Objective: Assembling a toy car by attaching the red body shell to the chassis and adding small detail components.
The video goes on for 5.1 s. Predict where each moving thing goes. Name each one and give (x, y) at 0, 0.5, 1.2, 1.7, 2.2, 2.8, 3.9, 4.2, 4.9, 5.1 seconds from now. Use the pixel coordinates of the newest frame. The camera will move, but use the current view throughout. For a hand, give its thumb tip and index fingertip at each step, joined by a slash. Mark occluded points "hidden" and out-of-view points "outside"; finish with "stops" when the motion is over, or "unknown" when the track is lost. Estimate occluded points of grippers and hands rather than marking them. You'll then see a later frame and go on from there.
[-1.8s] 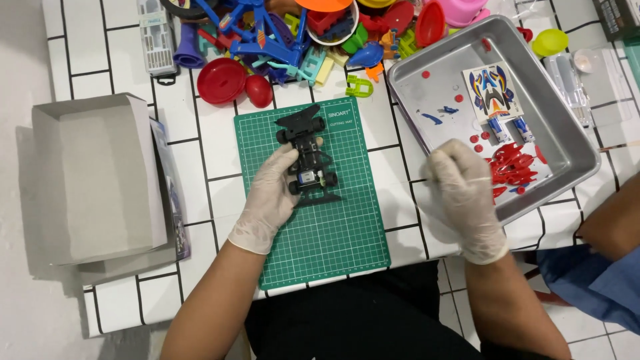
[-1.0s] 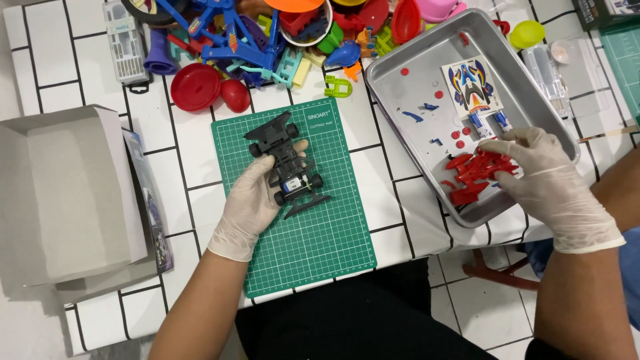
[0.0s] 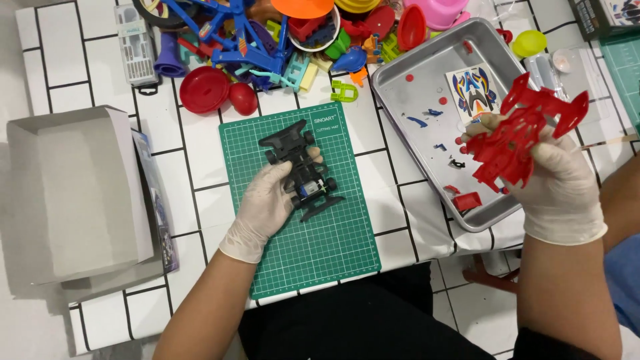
black toy car chassis: (301, 170) (298, 171) (286, 171) (287, 170) (285, 170) (291, 170) (295, 170) (296, 169) (280, 162) (279, 164)
red car body shell: (520, 133) (348, 165) (274, 171) (273, 168) (273, 164) (277, 162) (276, 158) (275, 157) (257, 154) (244, 156)
left hand: (289, 162)/(309, 145) (288, 164)/(307, 147) (288, 165)/(295, 138) (287, 166)/(288, 130) (289, 163)/(299, 139) (296, 164)/(307, 149) (298, 169)/(304, 140) (296, 171)/(300, 139) (262, 149)/(285, 137) (265, 148)/(283, 142)
right hand: (533, 145)/(528, 136) (366, 182)/(366, 145) (303, 185)/(317, 157) (301, 182)/(315, 155) (300, 180)/(316, 153) (304, 178)/(318, 152) (297, 174)/(314, 151) (297, 172)/(311, 148) (300, 184)/(288, 151) (291, 188)/(280, 162)

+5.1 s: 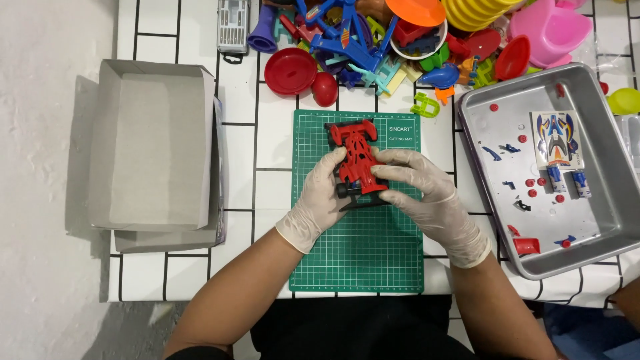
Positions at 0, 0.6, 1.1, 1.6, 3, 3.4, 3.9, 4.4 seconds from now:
black toy car chassis: (356, 166) (356, 166) (356, 166) (364, 177) (398, 231) (394, 221) (391, 206) (391, 200)
red car body shell: (357, 157) (357, 157) (356, 158) (364, 169) (399, 214) (394, 205) (392, 189) (392, 185)
left hand: (349, 147)/(363, 145) (344, 147)/(365, 145) (361, 163)/(360, 144) (366, 167)/(368, 152) (400, 239)/(407, 202) (405, 228)/(405, 191) (394, 209)/(402, 180) (390, 210)/(401, 173)
right hand: (373, 195)/(369, 167) (372, 192)/(368, 170) (370, 192)/(366, 168) (373, 199)/(368, 174) (392, 228)/(401, 214) (388, 218)/(398, 201) (377, 209)/(396, 186) (377, 217)/(411, 171)

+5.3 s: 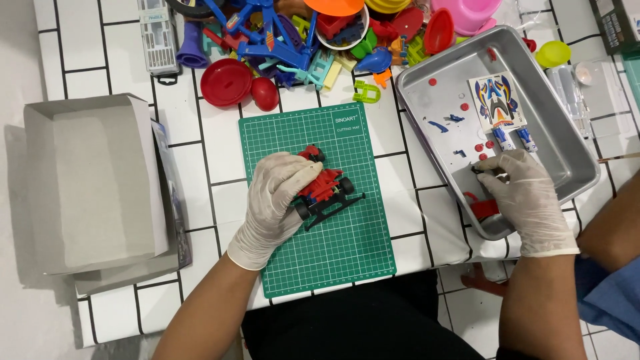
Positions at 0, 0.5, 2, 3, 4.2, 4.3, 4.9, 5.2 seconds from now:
small black plastic clip: (478, 169) (421, 182) hidden hidden hidden hidden hidden hidden
left hand: (325, 184)/(315, 165) (327, 185)/(317, 164) (332, 186)/(326, 158) (335, 186)/(330, 160) (334, 193)/(328, 161) (333, 192)/(327, 161) (327, 196)/(323, 166) (325, 203)/(323, 170)
right hand: (483, 177)/(483, 167) (420, 201)/(424, 163) (345, 203)/(351, 181) (350, 193)/(349, 180) (345, 193)/(338, 180) (343, 192)/(338, 181) (333, 198)/(339, 186) (330, 201)/(340, 190)

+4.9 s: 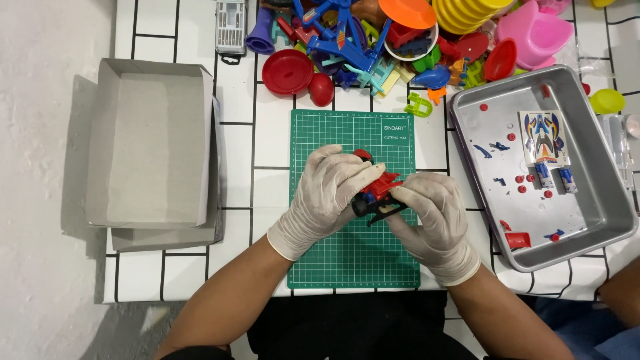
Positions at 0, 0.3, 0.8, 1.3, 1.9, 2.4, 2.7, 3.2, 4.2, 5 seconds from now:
left hand: (380, 195)/(383, 166) (379, 202)/(383, 170) (385, 202)/(386, 172) (387, 202)/(386, 172) (382, 209)/(389, 180) (383, 202)/(394, 192) (385, 200)/(388, 182) (384, 203)/(387, 177) (382, 197)/(384, 176) (388, 204)/(388, 177)
right hand: (382, 199)/(391, 189) (379, 202)/(392, 193) (381, 208)/(388, 203) (385, 207)/(385, 206) (387, 219)/(380, 221) (392, 236)/(383, 236) (385, 221)/(405, 218) (386, 207)/(397, 199) (382, 211)/(392, 202) (401, 210)/(381, 212)

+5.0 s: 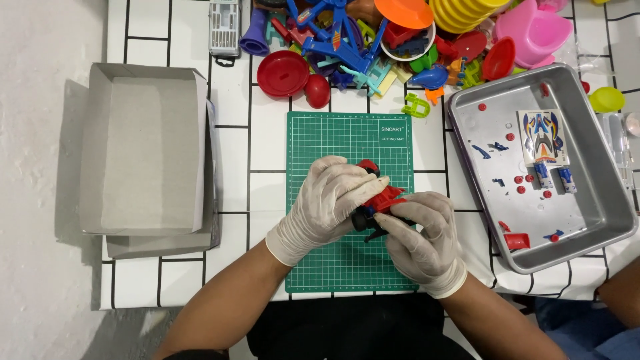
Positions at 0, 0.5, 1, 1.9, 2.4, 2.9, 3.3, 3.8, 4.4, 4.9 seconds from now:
black toy car chassis: (372, 206) (376, 200) (381, 195) (368, 188) (364, 188) (371, 195) (381, 193) (372, 201) (366, 196) (369, 195)
red car body shell: (378, 193) (377, 190) (385, 191) (368, 186) (364, 187) (372, 196) (382, 193) (373, 200) (367, 196) (370, 195)
small red round roller: (520, 189) (520, 189) (520, 189) (520, 189) (520, 189) (520, 189) (518, 188) (466, 181) (408, 166) (406, 166)
left hand: (386, 209)/(384, 183) (385, 205)/(393, 192) (388, 202)/(397, 197) (383, 189)/(377, 160) (378, 185)/(372, 163) (377, 191)/(379, 178) (388, 188)/(390, 169) (380, 197)/(379, 173) (381, 196)/(388, 171) (383, 195)/(390, 176)
right hand: (398, 215)/(379, 218) (453, 205)/(440, 157) (390, 221)/(382, 166) (363, 230)/(385, 157) (439, 211)/(442, 212) (533, 199)/(537, 185) (520, 192)/(521, 186) (463, 192)/(469, 172) (403, 173)/(409, 160) (404, 172)/(407, 157)

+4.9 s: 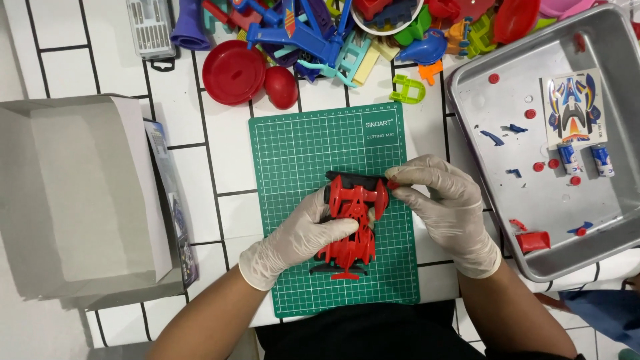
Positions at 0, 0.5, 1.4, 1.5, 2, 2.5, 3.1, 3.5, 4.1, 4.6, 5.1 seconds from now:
left hand: (365, 224)/(374, 196) (364, 228)/(374, 192) (366, 220)/(374, 189) (366, 218)/(373, 189) (368, 218)/(372, 191) (368, 219)/(374, 191) (366, 217)/(373, 188) (363, 219)/(371, 188) (365, 217)/(370, 190) (360, 214)/(368, 186) (350, 217)/(364, 203)
right hand: (390, 191)/(393, 173) (390, 187)/(389, 171) (386, 186)/(390, 166) (387, 187)/(390, 165) (389, 184)/(395, 164) (387, 182)/(390, 165) (387, 183)/(392, 163) (388, 180)/(392, 167) (390, 181)/(397, 163) (478, 174)/(492, 194) (536, 198)/(539, 186)

